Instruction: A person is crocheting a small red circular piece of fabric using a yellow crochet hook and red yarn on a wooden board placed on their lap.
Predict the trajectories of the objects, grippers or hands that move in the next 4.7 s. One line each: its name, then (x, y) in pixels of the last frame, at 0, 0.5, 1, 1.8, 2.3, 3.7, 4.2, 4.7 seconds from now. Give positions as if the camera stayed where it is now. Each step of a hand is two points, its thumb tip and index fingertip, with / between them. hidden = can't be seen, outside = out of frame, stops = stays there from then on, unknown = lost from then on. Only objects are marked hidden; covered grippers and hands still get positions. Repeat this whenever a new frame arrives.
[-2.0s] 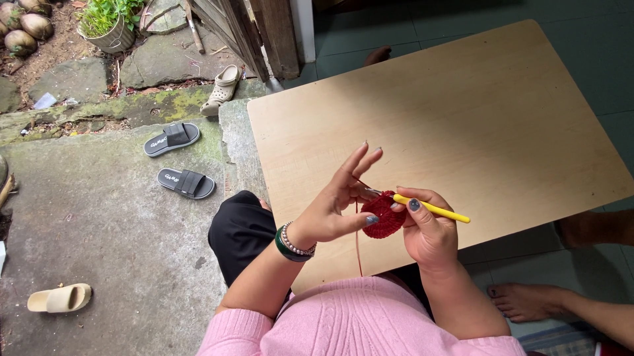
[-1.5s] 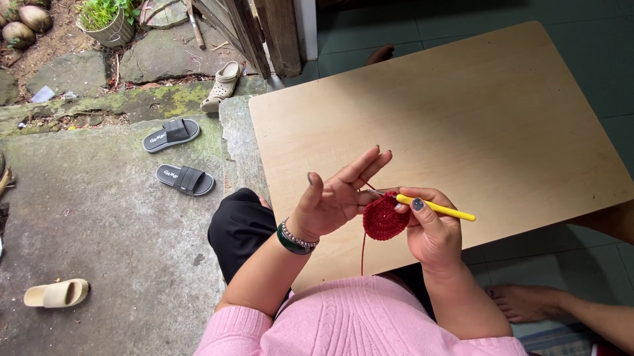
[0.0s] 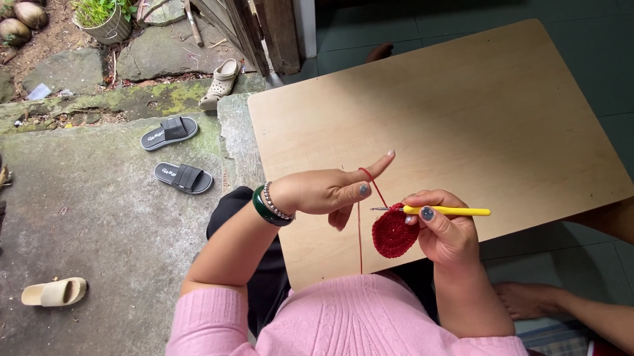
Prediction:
yellow crochet hook: (436, 210) (441, 212) (441, 208) (418, 203) (420, 198) (419, 199) (420, 207) (413, 205)
red crocheted circle with yarn: (394, 233) (393, 228) (395, 206) (370, 212) (365, 201) stops
left hand: (368, 186)/(391, 161) (337, 145)/(398, 119) (400, 204)/(365, 132) (378, 209)/(349, 141) (371, 202)/(353, 141) (380, 204)/(347, 141) (379, 202)/(341, 137) (379, 197)/(326, 144)
right hand: (425, 212)/(411, 204) (428, 215)/(416, 202) (423, 205)/(419, 190) (408, 200)/(398, 190) (410, 195)/(400, 186) (415, 196)/(400, 183) (413, 204)/(399, 192) (415, 204)/(401, 191)

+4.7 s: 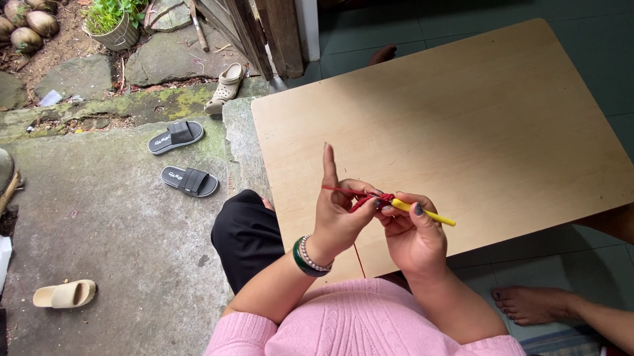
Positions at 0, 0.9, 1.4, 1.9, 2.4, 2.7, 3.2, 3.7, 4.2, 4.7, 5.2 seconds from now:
yellow crochet hook: (414, 210) (443, 230) (447, 247) (447, 249) (451, 252) (454, 238) (431, 211) (427, 213) (422, 206) (424, 208) (429, 214)
red crocheted circle with yarn: (369, 203) (370, 226) (364, 235) (367, 234) (366, 237) (370, 230) (373, 215) (371, 210) (380, 214) (375, 206) (374, 228)
left hand: (379, 202)/(326, 149) (376, 226)/(358, 152) (370, 234)/(380, 166) (371, 235)/(380, 164) (365, 236)/(391, 176) (375, 233)/(392, 174) (377, 215)/(376, 159) (382, 213)/(378, 157) (392, 215)/(381, 165) (386, 206)/(370, 158) (388, 229)/(386, 186)
right hand: (416, 208)/(402, 195) (429, 228)/(415, 218) (428, 249)/(417, 241) (430, 250)/(419, 243) (432, 255)/(420, 248) (443, 237)/(424, 232) (431, 206)/(419, 203) (422, 207)/(409, 200) (422, 201)/(408, 194) (418, 203)/(407, 192) (430, 211)/(416, 209)

